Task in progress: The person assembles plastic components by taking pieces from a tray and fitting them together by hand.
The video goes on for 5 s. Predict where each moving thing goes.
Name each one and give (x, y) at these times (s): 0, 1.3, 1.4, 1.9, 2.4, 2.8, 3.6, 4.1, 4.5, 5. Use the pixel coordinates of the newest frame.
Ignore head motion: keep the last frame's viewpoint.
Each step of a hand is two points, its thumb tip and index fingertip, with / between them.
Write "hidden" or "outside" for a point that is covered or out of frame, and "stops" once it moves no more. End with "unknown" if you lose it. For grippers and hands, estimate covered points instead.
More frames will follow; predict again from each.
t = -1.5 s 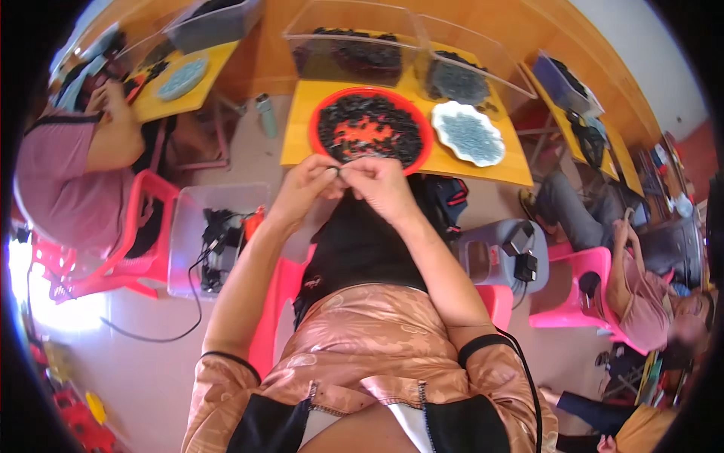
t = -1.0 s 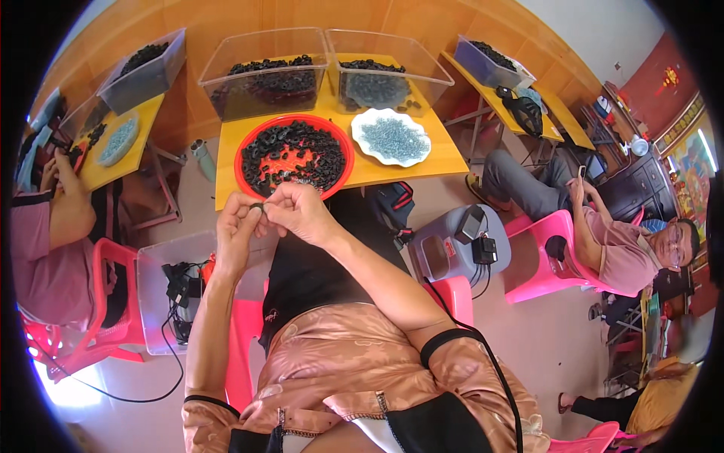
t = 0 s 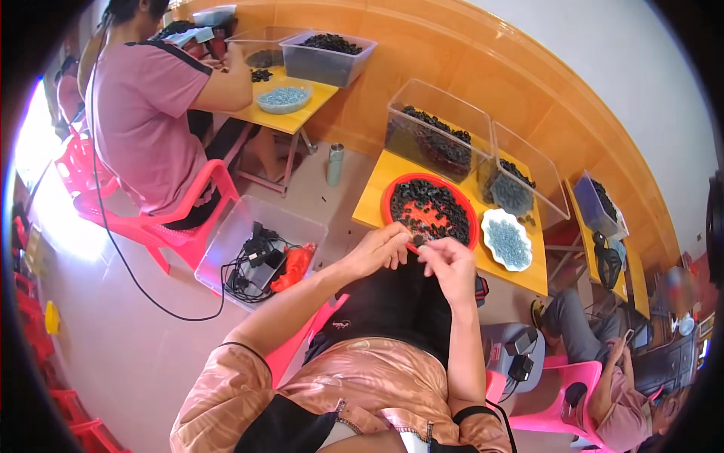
left hand: (406, 239)/(408, 246) (494, 373)/(549, 311) (487, 373)/(542, 318) (498, 370)/(544, 320) (488, 380)/(540, 328) (448, 401)/(512, 347) (461, 371)/(521, 327) (484, 354)/(515, 319) (454, 289)/(474, 269) (485, 298)/(505, 256)
right hand: (427, 249)/(429, 246) (548, 374)/(512, 353) (536, 383)/(502, 361) (545, 380)/(511, 365) (529, 402)/(508, 375) (532, 385)/(492, 371) (496, 417)/(446, 404) (525, 380)/(465, 358) (524, 271)/(494, 210) (551, 251)/(462, 177)

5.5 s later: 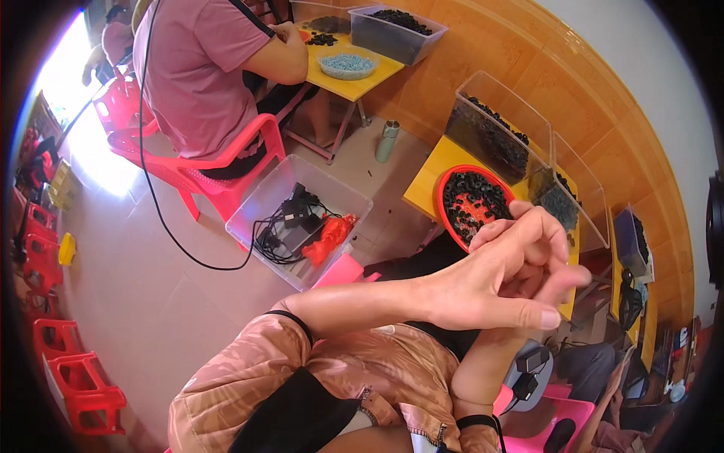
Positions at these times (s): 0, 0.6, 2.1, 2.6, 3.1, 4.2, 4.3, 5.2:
left hand: (560, 309)/(559, 286) (528, 304)/(481, 355) outside outside outside outside/(154, 440) (239, 408)/(145, 368) (463, 223)/(461, 233)
right hand: (594, 279)/(524, 208) (516, 277)/(499, 237) outside/(587, 415) outside/(578, 442) outside (475, 421)/(499, 424) (509, 231)/(511, 220) (476, 203)/(482, 197)

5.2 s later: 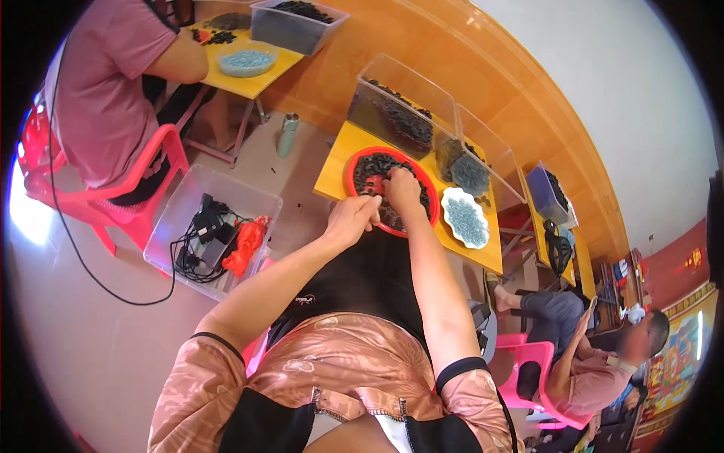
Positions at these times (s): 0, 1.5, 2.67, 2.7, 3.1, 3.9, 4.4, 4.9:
left hand: (376, 205)/(375, 214) (368, 196)/(374, 194) (380, 204)/(383, 197) (379, 202)/(382, 196) (369, 191)/(372, 190) (371, 194)/(375, 194) (367, 192)/(372, 187) (367, 192)/(371, 188)
right hand: (385, 182)/(390, 176) (407, 206)/(408, 204) (387, 199)/(387, 188) (389, 197)/(389, 186) (388, 201)/(391, 187) (391, 202)/(391, 195) (390, 214)/(392, 211) (396, 204)/(397, 202)

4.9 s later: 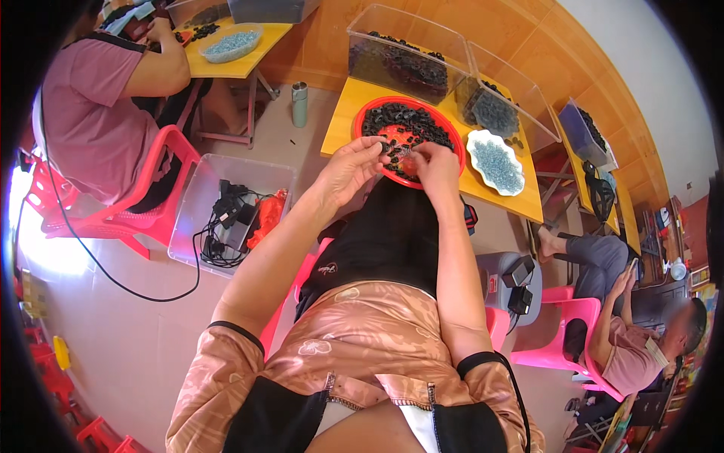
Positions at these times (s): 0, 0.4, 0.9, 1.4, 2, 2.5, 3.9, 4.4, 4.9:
small black plastic piece: (385, 146) (387, 148) (389, 148) (385, 146) (388, 148) (389, 152) (386, 151) (384, 152) (394, 164)
small black plastic cap: hidden (410, 138) (404, 138) (392, 145) (394, 149) (393, 153) (390, 153) (387, 154) (397, 166)
left hand: (377, 145)/(382, 141) (379, 146)/(384, 142) (381, 148)/(385, 142) (378, 146)/(379, 142) (384, 147)/(386, 144) (386, 153)/(389, 150) (381, 152)/(385, 148) (380, 152)/(382, 150) (387, 160)/(390, 157)
right hand: (414, 154)/(416, 152) (417, 140)/(410, 132) (409, 141)/(403, 133) (396, 147)/(393, 142) (399, 153)/(395, 154) (399, 159)/(394, 156) (397, 158)/(392, 156) (394, 157)/(389, 159) (402, 169)/(399, 166)

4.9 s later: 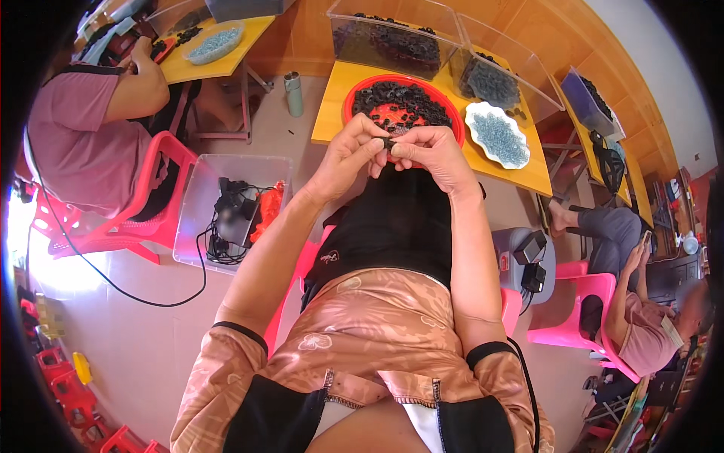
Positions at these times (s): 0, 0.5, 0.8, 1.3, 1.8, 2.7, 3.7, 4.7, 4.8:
left hand: (379, 141)/(382, 136) (385, 148)/(387, 146) (380, 140)/(382, 142) (366, 129)/(369, 136) (370, 128)/(372, 135) (368, 123)/(371, 120) (366, 130)/(367, 130) (361, 129)/(363, 126) (359, 131)/(360, 127)
right hand: (395, 148)/(393, 145) (391, 154)/(393, 154) (392, 146)/(390, 148) (485, 48)/(482, 57) (407, 96)/(407, 88) (391, 131)/(390, 126) (432, 83)/(437, 83) (370, 139)/(372, 126) (369, 144)/(372, 127)

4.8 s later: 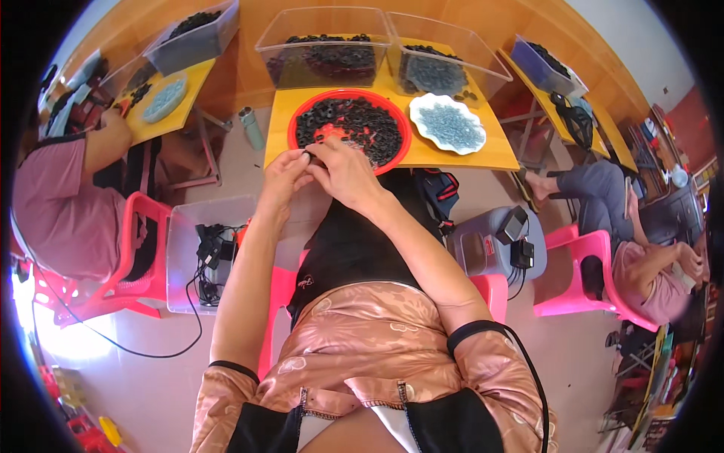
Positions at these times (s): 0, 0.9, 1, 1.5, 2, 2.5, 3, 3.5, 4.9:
small black plastic piece: (309, 156) hidden hidden hidden hidden hidden hidden (323, 151) (325, 156)
left hand: (305, 156)/(307, 151) (288, 150)/(287, 152) (293, 151)/(295, 151) (298, 152)/(303, 146) (298, 151)/(304, 147) (301, 150)/(307, 145) (307, 149)/(313, 145) (321, 156)/(325, 148) (318, 159)/(323, 149)
right hand: (314, 167)/(314, 149) (312, 189)/(322, 182) (321, 186)/(331, 179) (376, 148)/(378, 147) (384, 126)/(380, 122) (382, 135)/(383, 130) (379, 154)/(379, 150) (351, 156)/(349, 152) (374, 153)/(374, 149)

